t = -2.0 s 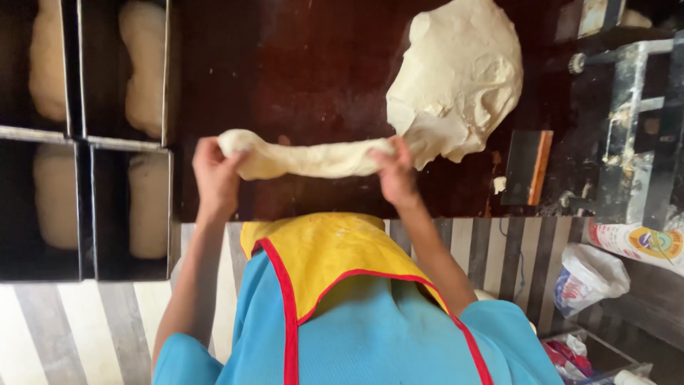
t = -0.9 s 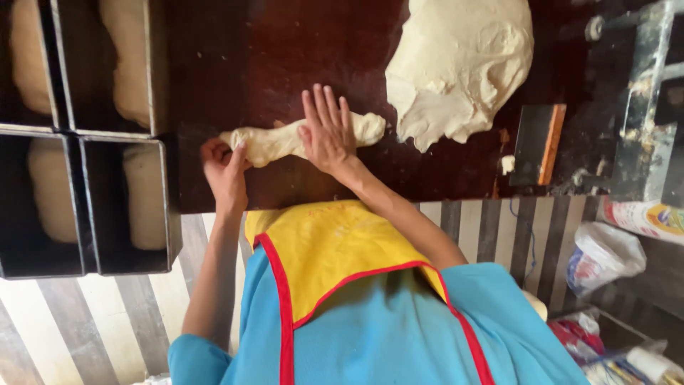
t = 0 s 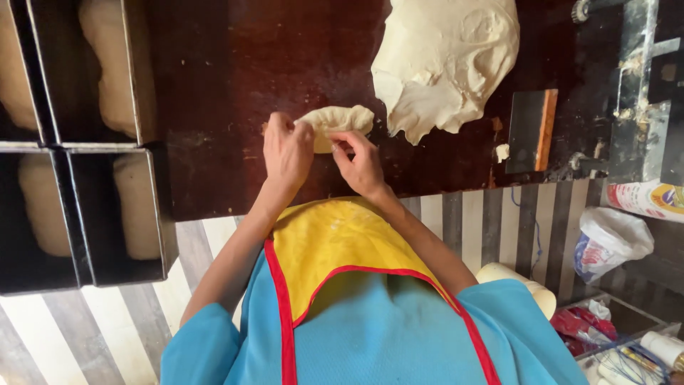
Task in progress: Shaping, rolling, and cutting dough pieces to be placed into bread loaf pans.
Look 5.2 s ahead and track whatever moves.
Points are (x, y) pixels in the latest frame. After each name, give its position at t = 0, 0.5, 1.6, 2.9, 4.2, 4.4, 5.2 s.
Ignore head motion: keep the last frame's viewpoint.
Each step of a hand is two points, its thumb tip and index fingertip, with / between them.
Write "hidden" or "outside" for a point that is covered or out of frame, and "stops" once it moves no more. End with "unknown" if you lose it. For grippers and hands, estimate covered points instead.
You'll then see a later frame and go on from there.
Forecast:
pale dough piece: (331, 124) (330, 134) (314, 123) (294, 88) (289, 165) (289, 165) (289, 82)
left hand: (311, 130)/(308, 126) (360, 123)/(338, 85) (275, 123)/(289, 104) (311, 95)/(319, 73) (242, 98)/(220, 77) (231, 88)/(229, 60) (298, 117)/(280, 77)
right hand: (334, 146)/(332, 134) (380, 134)/(378, 124) (310, 150)/(323, 115) (264, 100)/(269, 51) (229, 98)/(209, 86) (240, 85)/(225, 62) (297, 106)/(307, 67)

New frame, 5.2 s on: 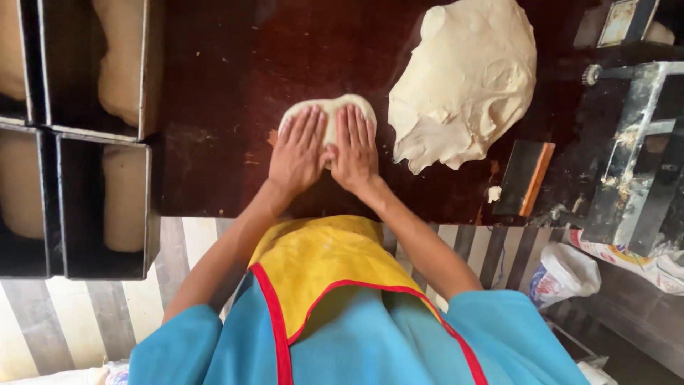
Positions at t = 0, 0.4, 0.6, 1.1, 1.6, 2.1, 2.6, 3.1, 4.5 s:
pale dough piece: (328, 121) (321, 130) (327, 129) (325, 132) (317, 147) (326, 119) (331, 140) (328, 114) (325, 132)
left hand: (333, 153)/(320, 115) (322, 150)/(304, 110) (333, 139)/(333, 110) (330, 154)/(321, 115) (301, 132)/(305, 123) (312, 148)/(318, 133) (329, 177)/(330, 150) (329, 155)/(321, 122) (327, 175)/(319, 132)
right hand: (330, 142)/(344, 108) (336, 144)/(341, 112) (340, 130)/(341, 104) (332, 139)/(343, 105) (324, 134)/(327, 124) (328, 135)/(333, 133) (348, 164)/(343, 144) (336, 149)/(337, 120) (324, 166)/(332, 133)

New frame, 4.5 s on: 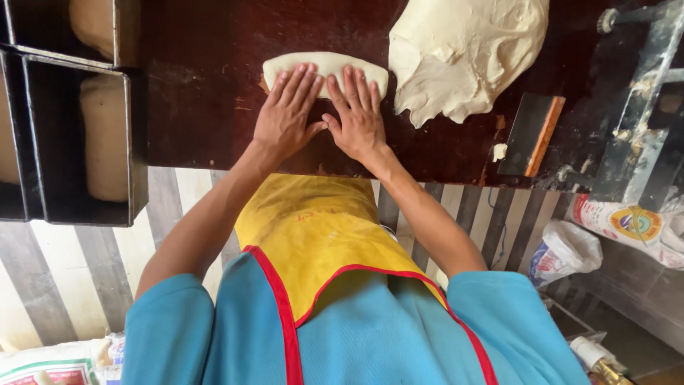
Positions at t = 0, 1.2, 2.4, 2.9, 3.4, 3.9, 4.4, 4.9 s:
pale dough piece: (325, 75) (324, 93) (326, 129) (311, 149) (314, 106) (331, 79) (318, 127) (319, 83)
left hand: (327, 124)/(318, 75) (327, 90)/(326, 61) (284, 143)/(292, 107) (314, 146)/(310, 119) (318, 113)/(310, 79) (331, 43)/(314, 2) (321, 141)/(316, 111) (325, 83)/(311, 45)
right hand: (323, 115)/(332, 77) (335, 82)/(337, 62) (364, 140)/(362, 120) (318, 140)/(321, 117) (330, 106)/(336, 78) (354, 38)/(372, 6) (323, 136)/(326, 108) (327, 82)/(340, 47)

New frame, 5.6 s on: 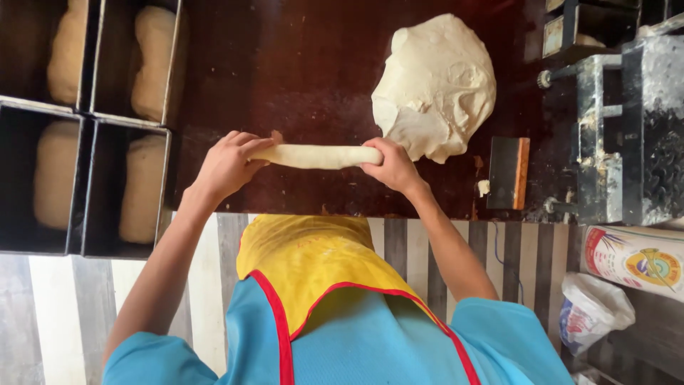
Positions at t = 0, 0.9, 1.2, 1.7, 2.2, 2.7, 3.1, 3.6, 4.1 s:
pale dough piece: (316, 156) (307, 177) (314, 191) (327, 159) (337, 154) (344, 196) (357, 165) (341, 159) (90, 163)
left hand: (266, 164)/(273, 141) (307, 155)/(287, 126) (307, 201)/(298, 172) (315, 154)/(304, 129) (331, 132)/(311, 106) (315, 214)/(301, 196) (320, 164)/(306, 150) (278, 180)/(277, 173) (46, 215)/(44, 209)
right hand: (359, 164)/(362, 148) (320, 154)/(331, 128) (331, 197)/(338, 172) (352, 149)/(362, 127) (357, 130)/(366, 104) (389, 203)/(399, 184) (397, 166)/(403, 150) (402, 136)/(403, 119) (125, 97)/(115, 66)

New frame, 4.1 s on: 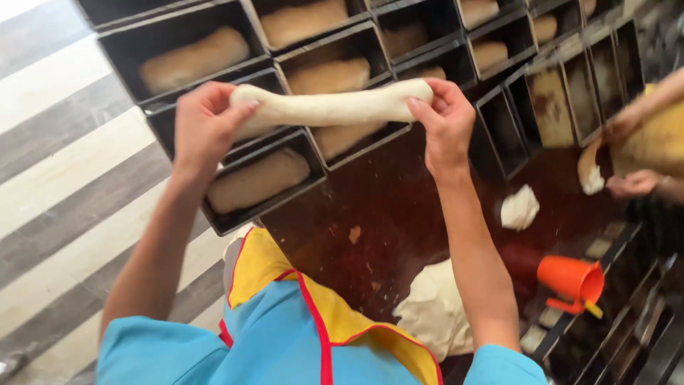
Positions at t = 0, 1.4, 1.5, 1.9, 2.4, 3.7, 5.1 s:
dough scraper with orange handle: (509, 372) (509, 372) (509, 372) (433, 291) (439, 303) (470, 234) (468, 267)
pale dough chunk: hidden hidden hidden hidden hidden (348, 209) (331, 205)
right hand: (412, 100)/(423, 81) (384, 277)/(390, 275) (388, 280)/(397, 281) (406, 295)/(423, 300) (410, 308)/(417, 306) (378, 205)/(391, 201) (349, 218)/(369, 208)

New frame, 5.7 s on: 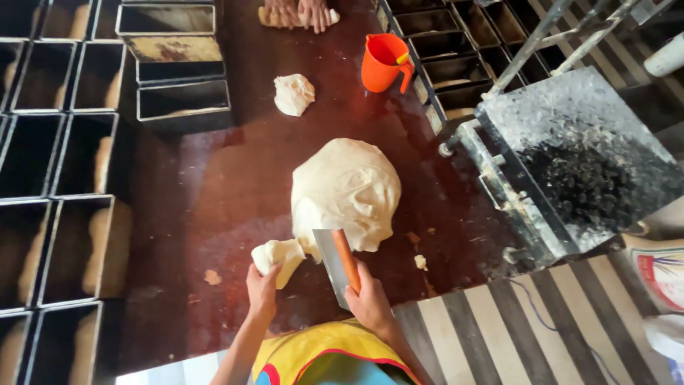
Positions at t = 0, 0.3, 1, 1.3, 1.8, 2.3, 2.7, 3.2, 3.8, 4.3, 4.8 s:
dough scraper with orange handle: (338, 265) (418, 268) (457, 255) (483, 259) (462, 249) (444, 239) (432, 244) (436, 200) (401, 250) (475, 260) (469, 262)
pale dough chunk: (278, 260) (340, 274) (598, 153) (620, 177) stops
small pinch of dough: hidden hidden hidden hidden hidden hidden hidden (365, 261) (461, 188) hidden hidden
left hand: (279, 264)/(273, 258) (340, 285)/(335, 269) (651, 183)/outside (562, 172)/(585, 125) (365, 171)/(359, 146) (373, 206)/(368, 194) (371, 193)/(372, 190) (365, 260)/(367, 254) (453, 191)/(460, 184) (591, 167)/(590, 156) (411, 255)/(419, 242)
right hand: (348, 284)/(350, 257) (419, 287)/(426, 266) (463, 264)/(470, 250) (482, 283)/(491, 267) (464, 275)/(469, 263) (451, 264)/(451, 240) (442, 265)/(442, 246) (440, 210)/(444, 197) (416, 265)/(414, 255) (474, 290)/(480, 283) (474, 282)/(480, 279)

